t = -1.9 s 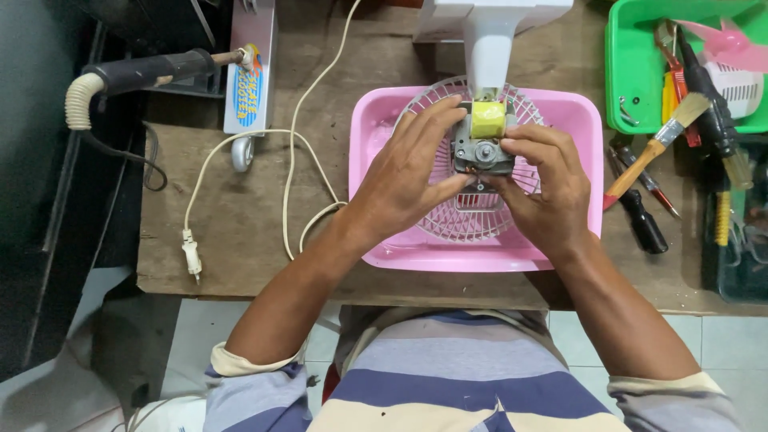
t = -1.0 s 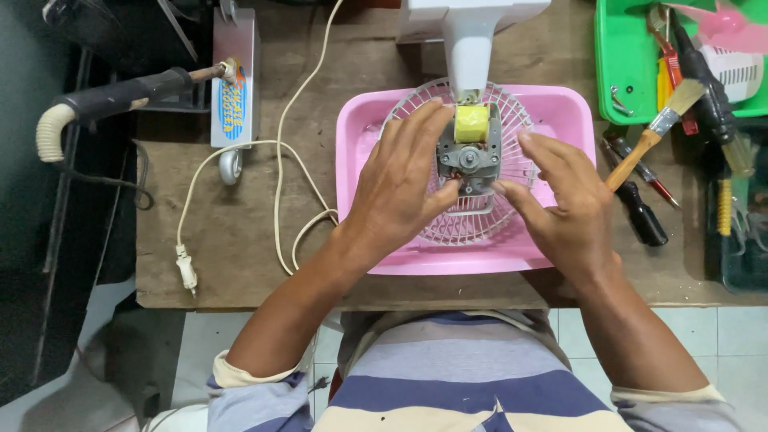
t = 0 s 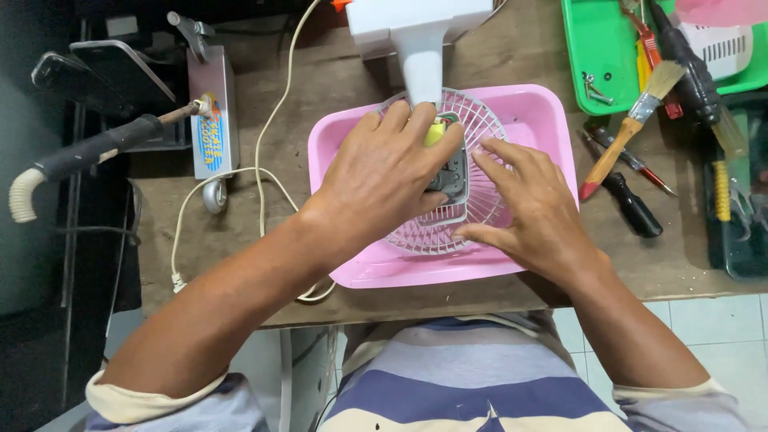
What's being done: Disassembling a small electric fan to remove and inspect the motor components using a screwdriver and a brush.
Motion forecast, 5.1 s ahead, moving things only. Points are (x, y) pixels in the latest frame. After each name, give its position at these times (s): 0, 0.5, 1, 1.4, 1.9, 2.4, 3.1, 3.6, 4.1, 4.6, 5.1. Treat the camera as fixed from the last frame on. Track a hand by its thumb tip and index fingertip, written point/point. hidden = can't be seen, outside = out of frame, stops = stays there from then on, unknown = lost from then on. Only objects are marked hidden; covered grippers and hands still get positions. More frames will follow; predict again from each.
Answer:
fan motor with yellow coil: (443, 160) (446, 161) (448, 163) (447, 166) (435, 169) (414, 168) (399, 176) (403, 182) (404, 182) (408, 174) (411, 170)
left hand: (438, 200)/(445, 134) (448, 195)/(449, 140) (446, 199)/(452, 138) (438, 201)/(448, 142) (433, 203)/(436, 148) (410, 207)/(383, 123) (415, 221)/(367, 126) (417, 227)/(371, 128) (417, 225)/(376, 128) (419, 224)/(376, 128) (401, 203)/(385, 129)
right hand: (457, 235)/(475, 155) (458, 229)/(473, 158) (457, 231)/(471, 161) (454, 234)/(468, 163) (449, 237)/(462, 165) (445, 209)/(452, 135) (431, 203)/(389, 145) (414, 209)/(411, 154) (411, 211)/(414, 156) (420, 200)/(400, 139) (452, 202)/(444, 151)

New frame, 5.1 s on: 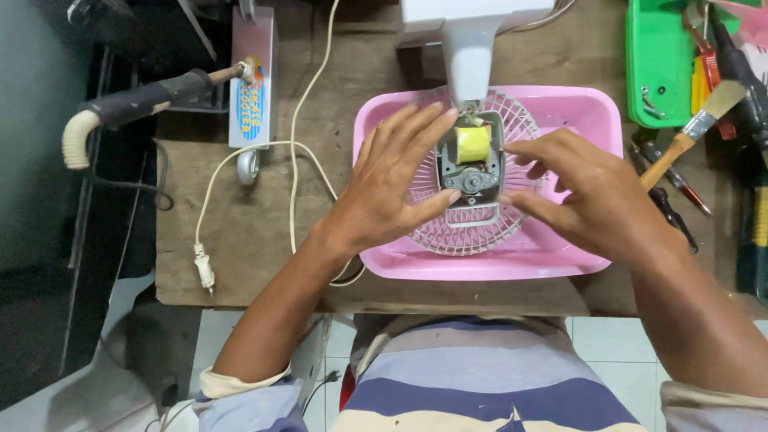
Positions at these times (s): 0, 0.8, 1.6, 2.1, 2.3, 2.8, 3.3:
left hand: (455, 196)/(451, 118) (469, 199)/(445, 143) (453, 202)/(446, 147) (451, 198)/(442, 138) (414, 181)/(403, 205) (432, 181)/(408, 106) (444, 167)/(431, 134)
right hand: (508, 200)/(506, 147) (498, 203)/(506, 139) (493, 226)/(509, 158) (494, 228)/(514, 158) (497, 231)/(515, 164) (546, 186)/(549, 186) (524, 161)/(522, 146)

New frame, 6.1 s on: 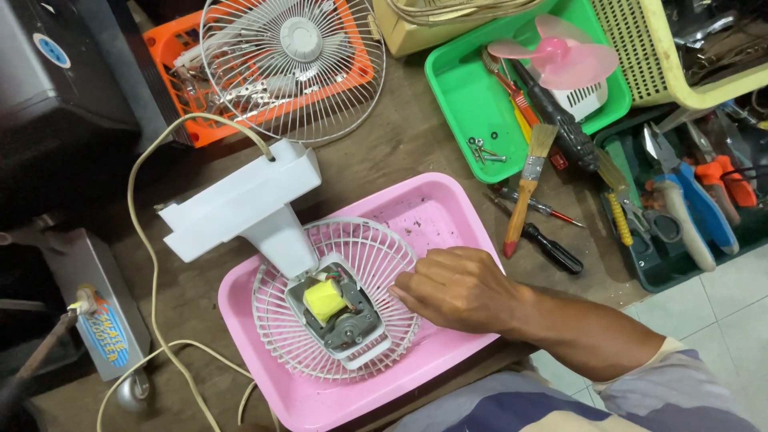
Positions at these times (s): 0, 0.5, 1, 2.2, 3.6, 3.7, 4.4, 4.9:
small white desk fan with wire guard: (304, 266) (304, 266) (304, 266) (304, 266) (304, 266) (304, 266) (298, 249) (297, 250)
small metal screw: hidden hidden hidden hidden (424, 229) (411, 255) hidden hidden
right hand: (397, 288)/(401, 284) (394, 288)/(397, 282) (410, 257)/(411, 252) (486, 145)/(485, 134) (432, 222)/(429, 217) (421, 250)/(413, 242) (423, 277)/(396, 233) (424, 269)/(392, 245)

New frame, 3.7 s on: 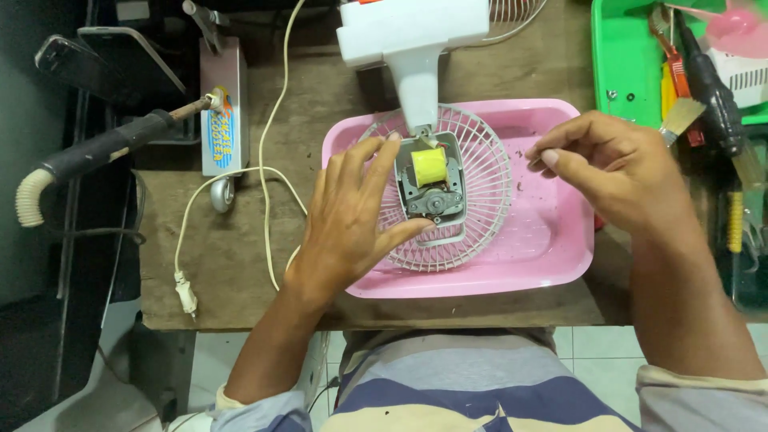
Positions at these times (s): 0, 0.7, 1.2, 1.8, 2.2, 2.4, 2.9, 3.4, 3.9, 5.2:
small white desk fan with wire guard: (422, 126) (420, 126) (420, 125) (367, 120) (353, 117) (351, 109) (368, 108) (362, 105) (417, 111) (445, 120)
fan motor with yellow coil: (432, 186) (430, 184) (430, 182) (367, 184) (338, 171) (324, 155) (338, 160) (351, 164) (413, 174) (442, 180)
small metal screw: (532, 160) hidden hidden hidden hidden hidden hidden hidden hidden (479, 184)
left hand: (430, 223)/(393, 140) (473, 243)/(436, 199) (465, 237)/(449, 193) (402, 250)/(365, 194) (368, 248)/(329, 182) (349, 244)/(312, 177) (350, 225)/(326, 167) (386, 235)/(350, 174) (436, 235)/(432, 193) (454, 241)/(407, 193)
right hand: (546, 156)/(539, 148) (519, 200)/(505, 156) (521, 195)/(495, 167) (531, 221)/(485, 156) (433, 257)/(388, 237) (408, 269)/(368, 222) (402, 275)/(368, 187) (421, 257)/(388, 244) (488, 238)/(464, 230) (489, 187)/(489, 180)

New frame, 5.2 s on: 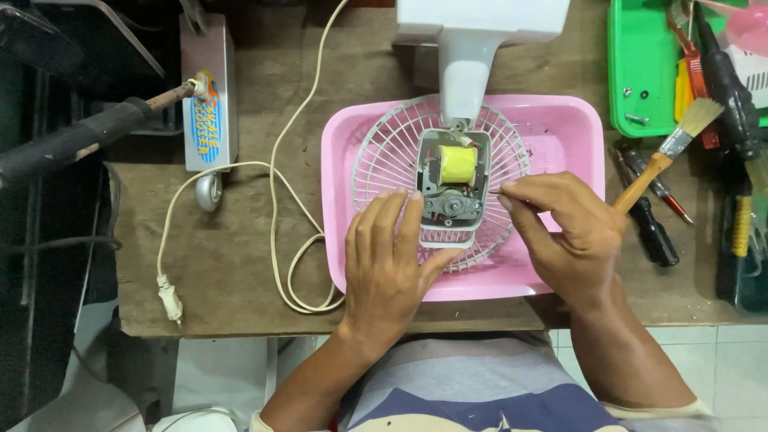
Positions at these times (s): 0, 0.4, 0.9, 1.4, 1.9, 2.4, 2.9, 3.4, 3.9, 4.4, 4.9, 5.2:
black-handled screwdriver: (647, 223) (647, 223) (647, 223) (647, 223) (647, 223) (647, 223) (647, 223) (647, 226) (729, 246) (726, 225) (557, 233) (634, 204)
small metal screw: (496, 192) (481, 187) (471, 187) (474, 189) (478, 193) hidden hidden hidden hidden hidden hidden hidden
left hand: (465, 250)/(417, 200) (465, 250)/(418, 198) (465, 248)/(417, 199) (465, 248)/(417, 199) (464, 250)/(418, 199) (433, 229)/(404, 179) (442, 233)/(426, 108) (448, 241)/(439, 124) (448, 247)/(430, 127) (454, 246)/(436, 154) (457, 245)/(427, 164) (460, 242)/(421, 156)
right hand: (506, 196)/(508, 189) (495, 194)/(490, 185) (497, 195)/(479, 189) (486, 197)/(482, 186) (492, 190)/(498, 186) (659, 90)/(660, 84) (739, 173)/(732, 175) (644, 246)/(669, 241) (739, 261)/(746, 253) outside (548, 248)/(615, 209) (641, 211)/(713, 171)

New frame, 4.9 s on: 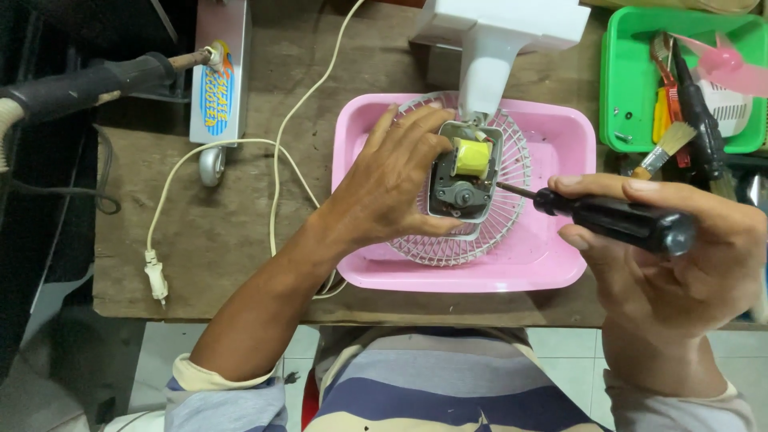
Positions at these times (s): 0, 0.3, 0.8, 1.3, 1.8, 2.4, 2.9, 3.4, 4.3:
black-handled screwdriver: (582, 209) (650, 188) (709, 235) (760, 249) (721, 225) (615, 209) (580, 201) (564, 204) (557, 201)
left hand: (467, 229)/(449, 147) (474, 225)/(446, 137) (598, 250)/(567, 239) (572, 263)/(546, 257) (611, 279)/(560, 270) (457, 253)/(465, 118) (455, 230)/(452, 136) (456, 229)/(446, 150) (455, 230)/(446, 150)
right hand: (570, 225)/(645, 182) (656, 193)/(725, 157) (756, 242)/outside outside/(763, 225) (754, 222)/outside (587, 225)/(718, 194) (564, 219)/(671, 178) (548, 228)/(632, 176) (548, 223)/(626, 167)

